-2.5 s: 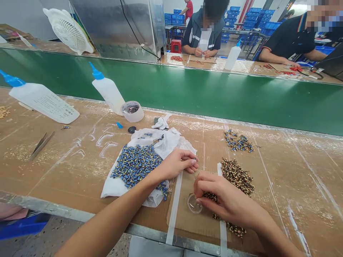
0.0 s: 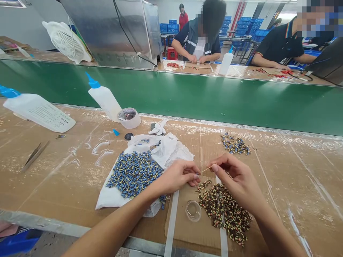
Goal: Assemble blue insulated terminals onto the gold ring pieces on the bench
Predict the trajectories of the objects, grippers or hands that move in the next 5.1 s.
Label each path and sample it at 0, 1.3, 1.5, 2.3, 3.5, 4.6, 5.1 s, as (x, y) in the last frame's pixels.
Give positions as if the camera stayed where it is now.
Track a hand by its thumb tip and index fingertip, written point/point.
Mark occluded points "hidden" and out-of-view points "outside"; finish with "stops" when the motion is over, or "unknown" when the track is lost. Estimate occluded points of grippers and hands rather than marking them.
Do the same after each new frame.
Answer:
thin wooden toothpick: (207, 169) (192, 208) stops
blue insulated terminal: (199, 174) (198, 175) (199, 175) (197, 169) (195, 174) (197, 171) (196, 168)
small gold ring piece: hidden hidden hidden (204, 165) (198, 174) (204, 162) (207, 159)
left hand: (202, 177)/(202, 178) (200, 178)/(201, 177) (200, 177)/(201, 177) (199, 172)/(200, 172) (193, 174)/(194, 181) (196, 169)/(198, 169) (194, 169)/(198, 172)
right hand: (213, 169)/(211, 171) (225, 162)/(220, 163) (224, 163)/(220, 162) (206, 166)/(205, 166) (202, 176)/(202, 181) (206, 165)/(205, 166) (209, 161)/(208, 162)

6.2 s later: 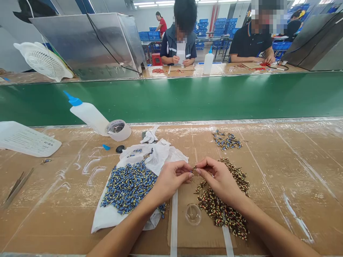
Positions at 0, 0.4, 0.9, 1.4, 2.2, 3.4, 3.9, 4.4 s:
left hand: (193, 175)/(195, 173) (193, 173)/(195, 172) (189, 170)/(192, 174) (185, 172)/(189, 178) (188, 174)/(190, 179) (190, 171)/(188, 181) (188, 172)/(188, 180) (185, 179)/(186, 183)
right hand: (197, 170)/(197, 171) (197, 171)/(194, 172) (197, 172)/(196, 174) (196, 174)/(196, 177) (196, 174)/(196, 176) (195, 169)/(194, 171) (194, 170)/(194, 174) (194, 175)/(196, 182)

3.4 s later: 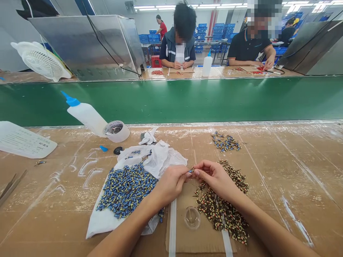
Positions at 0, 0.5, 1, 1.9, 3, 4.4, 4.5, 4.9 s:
blue insulated terminal: (191, 171) (190, 173) (190, 178) (191, 176) (190, 177) (217, 148) hidden hidden
small gold ring piece: (193, 171) (192, 171) (192, 177) (193, 174) (192, 175) (218, 147) hidden hidden
left hand: (189, 173)/(188, 184) (187, 175)/(187, 183) (184, 181)/(186, 186) (185, 179)/(187, 183) (184, 181)/(187, 184) (136, 172)/(132, 173) (136, 172)/(132, 173) (135, 165)/(132, 168)
right hand: (195, 171)/(194, 173) (194, 172)/(193, 176) (194, 177)/(196, 184) (194, 175)/(195, 181) (194, 176)/(193, 183) (220, 149)/(217, 148) (218, 150)/(215, 149) (212, 157)/(210, 158)

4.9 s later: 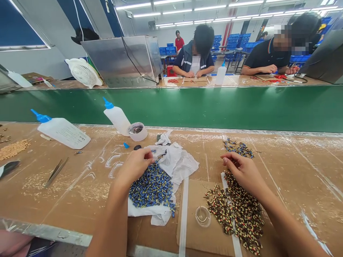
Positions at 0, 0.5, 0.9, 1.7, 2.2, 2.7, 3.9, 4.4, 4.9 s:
thin wooden toothpick: (202, 214) (202, 214) (202, 214) (202, 214) hidden hidden (202, 212) (210, 175) (207, 178)
blue insulated terminal: (153, 158) (179, 160) (192, 171) (200, 176) (200, 176) (199, 176) (201, 180) (205, 183) (205, 184)
left hand: (153, 160)/(151, 162) (181, 161)/(180, 161) (193, 173)/(193, 170) (201, 178)/(201, 177) (202, 177)/(202, 177) (202, 174)/(202, 176) (203, 182)/(200, 182) (208, 187)/(207, 186) (209, 188)/(206, 187)
right hand: (224, 160)/(222, 161) (220, 163)/(218, 164) (214, 170)/(211, 174) (200, 209)/(202, 211) (199, 211)/(203, 215) (200, 210)/(204, 217) (201, 207)/(205, 212) (215, 170)/(214, 172) (212, 173)/(211, 176)

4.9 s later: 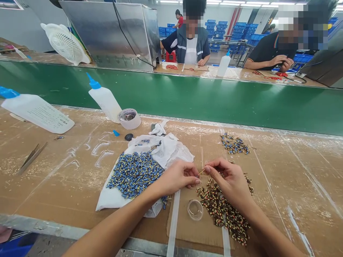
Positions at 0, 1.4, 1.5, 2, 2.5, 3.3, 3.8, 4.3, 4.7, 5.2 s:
thin wooden toothpick: (202, 172) (200, 174) (199, 174) (201, 172) (195, 209) stops
blue insulated terminal: (199, 178) (198, 179) (198, 180) (198, 179) (195, 176) (196, 176) (197, 175) (196, 175) (196, 173) (196, 168)
small gold ring piece: hidden hidden hidden hidden hidden hidden hidden hidden (211, 160) (200, 165)
left hand: (202, 182)/(199, 181) (201, 183)/(198, 183) (200, 183)/(198, 183) (200, 182)/(197, 182) (196, 177)/(197, 178) (198, 179)/(195, 177) (199, 177)/(195, 176) (198, 177)/(194, 176) (198, 175)/(196, 175) (196, 171)/(200, 170)
right hand: (207, 168)/(206, 170) (204, 173)/(202, 178) (204, 174)/(202, 178) (208, 171)/(206, 175) (197, 211)/(193, 215) (219, 166)/(217, 168) (221, 161)/(215, 163) (217, 163)/(212, 164) (214, 161)/(212, 161) (202, 167)/(198, 166)

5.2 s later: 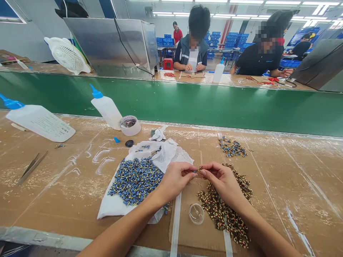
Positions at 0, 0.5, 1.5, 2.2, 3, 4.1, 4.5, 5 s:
small gold ring piece: (200, 168) (199, 171) (200, 174) (199, 175) (200, 171) (200, 177) (199, 173) (200, 174)
left hand: (196, 175)/(200, 174) (196, 177)/(197, 180) (195, 176)/(195, 183) (194, 178)/(194, 183) (196, 175)/(195, 183) (191, 185)/(194, 188) (194, 178)/(194, 185) (197, 177)/(196, 185)
right hand: (202, 171)/(199, 170) (200, 173)/(198, 173) (200, 176)/(201, 181) (200, 178)/(202, 183) (203, 173)/(202, 176) (203, 178)/(204, 185) (203, 174)/(201, 180) (203, 174)/(201, 180)

